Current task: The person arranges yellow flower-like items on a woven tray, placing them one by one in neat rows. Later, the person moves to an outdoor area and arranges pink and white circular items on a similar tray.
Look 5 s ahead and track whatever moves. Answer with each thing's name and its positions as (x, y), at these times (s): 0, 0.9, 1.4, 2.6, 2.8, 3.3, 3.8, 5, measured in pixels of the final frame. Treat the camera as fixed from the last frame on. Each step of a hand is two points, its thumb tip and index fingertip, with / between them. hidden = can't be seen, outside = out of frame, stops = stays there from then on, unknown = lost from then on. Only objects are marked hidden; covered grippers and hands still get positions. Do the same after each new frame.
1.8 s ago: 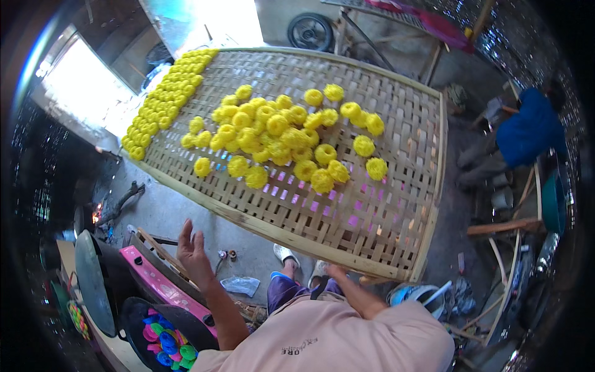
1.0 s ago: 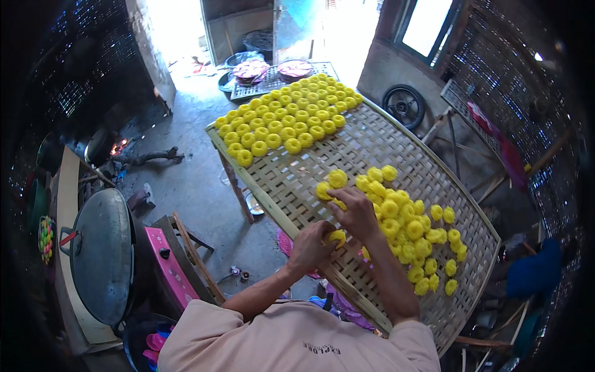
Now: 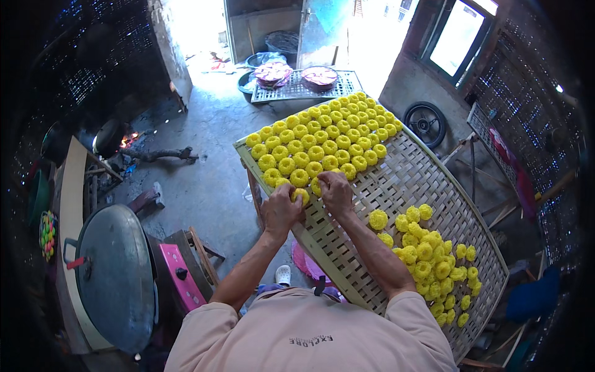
yellow flower-shaped cracker: (377, 219) (377, 219) (379, 218) (379, 151) stops
yellow flower-shaped cracker: (425, 212) (425, 212) (425, 212) (425, 212) (424, 216) (409, 178) (390, 147) hidden
yellow flower-shaped cracker: (384, 241) (384, 241) (384, 241) (384, 241) (386, 247) (364, 231) (348, 155) (399, 142)
left hand: (301, 197)/(291, 192) (312, 194)/(305, 187) (292, 175)/(289, 171) (361, 232)/(364, 222) (376, 254)/(385, 237) (362, 240)/(362, 215) (347, 168)/(344, 146) (394, 156)/(399, 146)
right hand: (320, 181)/(321, 176) (325, 183)/(329, 180) (374, 220)/(382, 211) (415, 209)/(417, 203) (426, 222)/(431, 214) (408, 182)/(410, 177) (393, 157)/(391, 145) (397, 144)/(406, 143)

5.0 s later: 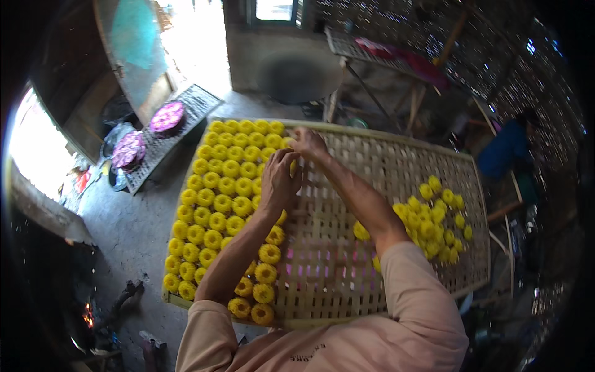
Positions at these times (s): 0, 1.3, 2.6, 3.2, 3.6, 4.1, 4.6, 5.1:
yellow flower-shaped cracker: hidden (301, 201) (302, 133) stops
yellow flower-shaped cracker: hidden hidden hidden (376, 205) (304, 148) stops
yellow flower-shaped cracker: hidden hidden (368, 226) (359, 229) (312, 210) (305, 174) (313, 136) (321, 134)
left hand: (298, 171)/(295, 156) (310, 208)/(295, 192) (336, 206)/(335, 192) (355, 229)/(353, 214) (309, 211)/(302, 201) (307, 172)/(293, 168) (308, 183)/(291, 165) (368, 224)/(367, 210)
right hand: (286, 143)/(292, 132) (295, 122)/(298, 120) (324, 146)/(324, 142) (380, 204)/(375, 195) (307, 147)/(314, 142) (310, 160)/(307, 159) (316, 130)/(323, 130) (416, 165)/(420, 164)

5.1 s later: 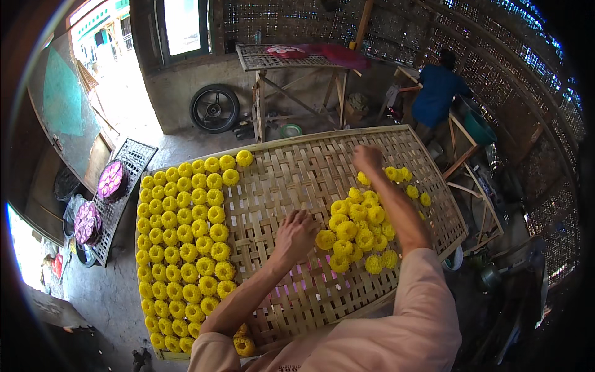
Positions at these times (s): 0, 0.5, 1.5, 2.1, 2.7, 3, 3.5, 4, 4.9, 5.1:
yellow flower-shaped cracker: (364, 178) (327, 148) (257, 154) stops
yellow flower-shaped cracker: (325, 240) (322, 244) (262, 237) (238, 247) (243, 209) (268, 169) (262, 167) stops
yellow flower-shaped cracker: hidden hidden (363, 176) (248, 172) stops
yellow flower-shaped cracker: hidden hidden hidden hidden hidden hidden hidden (358, 196) (228, 195) (230, 194)
yellow flower-shaped cracker: hidden hidden hidden hidden hidden hidden (335, 209) (337, 208) (294, 199) (284, 197)
left hand: (314, 230)/(309, 217) (321, 243)/(314, 235) (262, 234)/(255, 226) (242, 242)/(233, 235) (259, 216)/(236, 198) (267, 224)/(247, 201) (287, 231)/(278, 214) (330, 209)/(333, 192) (317, 200)/(314, 198) (317, 202)/(309, 199)
right hand: (350, 155)/(354, 152) (328, 150)/(327, 148) (365, 172)/(358, 164) (249, 169)/(254, 160) (248, 189)/(249, 199) (264, 165)/(268, 159) (287, 163)/(289, 156) (360, 195)/(356, 186) (238, 191)/(233, 190) (248, 184)/(244, 177)

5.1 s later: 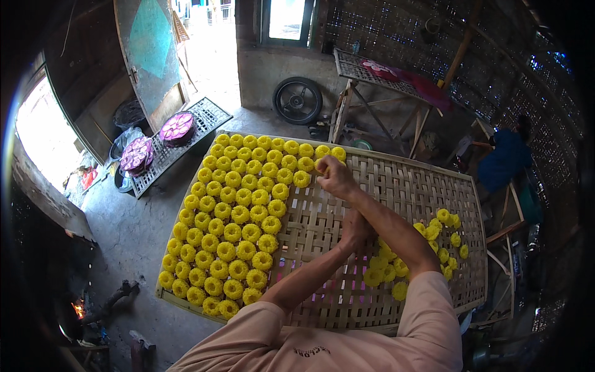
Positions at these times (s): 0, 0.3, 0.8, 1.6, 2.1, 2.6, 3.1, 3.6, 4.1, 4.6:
yellow flower-shaped cracker: (351, 200) (339, 192) (324, 176) (319, 178) stops
yellow flower-shaped cracker: hidden hidden hidden (383, 243) (335, 179) stops
yellow flower-shaped cracker: hidden hidden hidden (381, 264) (314, 211) (301, 198) (299, 197) (295, 191) hidden hidden
yellow flower-shaped cracker: hidden hidden hidden hidden hidden hidden (374, 225) (310, 188) stops
left hand: (376, 217)/(369, 212) (339, 190)/(330, 184) (319, 199)/(308, 189) (380, 269)/(378, 255) (314, 213)/(307, 200) (297, 194)/(296, 184) (294, 193)/(289, 191) (288, 189)/(284, 185) (290, 194)/(287, 187) (317, 197)/(316, 185)
right hand: (321, 177)/(320, 169) (348, 188)/(345, 183) (326, 173)/(330, 171) (385, 241)/(386, 231) (338, 177)/(345, 174) (367, 209)/(365, 202) (374, 229)/(373, 220) (312, 194)/(312, 180) (315, 201)/(314, 197) (325, 205)/(326, 192)

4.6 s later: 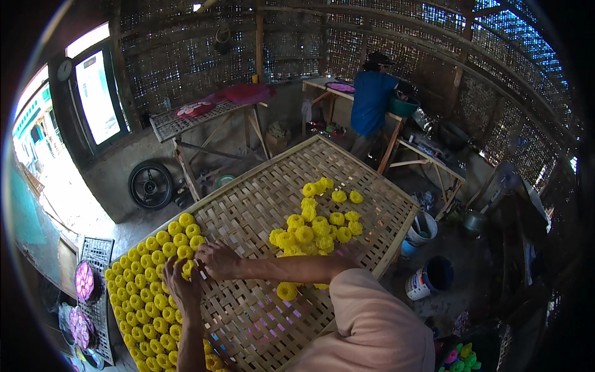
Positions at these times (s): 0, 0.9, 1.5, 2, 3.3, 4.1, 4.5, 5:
yellow flower-shaped cracker: hidden hidden hidden (284, 264) (197, 293) (191, 295) stops
yellow flower-shaped cracker: hidden hidden hidden hidden hidden (249, 265) (202, 281) (202, 281)
yellow flower-shaped cracker: (286, 290) (286, 290) (286, 290) (286, 290) (286, 290) (301, 278) (302, 283) (222, 274)
left hand: (193, 269)/(186, 261) (239, 280)/(232, 270) (238, 279)/(229, 269) (260, 274)/(250, 263) (194, 292)/(186, 290) (297, 284)/(288, 276) (302, 290)/(286, 280) (220, 274)/(209, 271)
right hand: (210, 267)/(202, 257) (241, 271)/(239, 256) (237, 270)/(236, 257) (283, 220)/(275, 215) (212, 249)/(212, 242) (255, 262)/(248, 255) (203, 276)/(204, 266) (227, 246)/(226, 240)

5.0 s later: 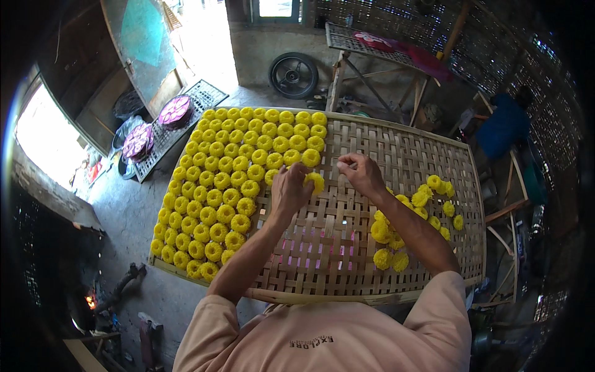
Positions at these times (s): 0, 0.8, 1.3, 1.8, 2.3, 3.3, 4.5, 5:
yellow flower-shaped cracker: hidden (385, 196) (294, 196) (266, 194) stops
yellow flower-shaped cracker: hidden (379, 235) (275, 222) (261, 205) (288, 190) stops
yellow flower-shaped cracker: hidden hidden (383, 194) (383, 194) (383, 194) (356, 184) (309, 193) (309, 193)
yellow flower-shaped cracker: hidden hidden (383, 216) (383, 216) (383, 216) (356, 219) (265, 213) (265, 213)
yellow flower-shaped cracker: hidden hidden hidden hidden hidden hidden (404, 208) (301, 212)
left hand: (311, 182)/(305, 173) (374, 238)/(375, 227) (274, 223)/(268, 209) (258, 206)/(252, 198) (285, 196)/(280, 187) (358, 223)/(356, 207) (318, 219)/(320, 205) (306, 274)/(308, 261)
right hand: (338, 165)/(340, 161) (387, 206)/(385, 196) (298, 191)/(299, 180) (284, 194)/(278, 187) (291, 193)/(297, 187) (360, 179)/(358, 173) (411, 209)/(413, 197) (302, 212)/(314, 201)

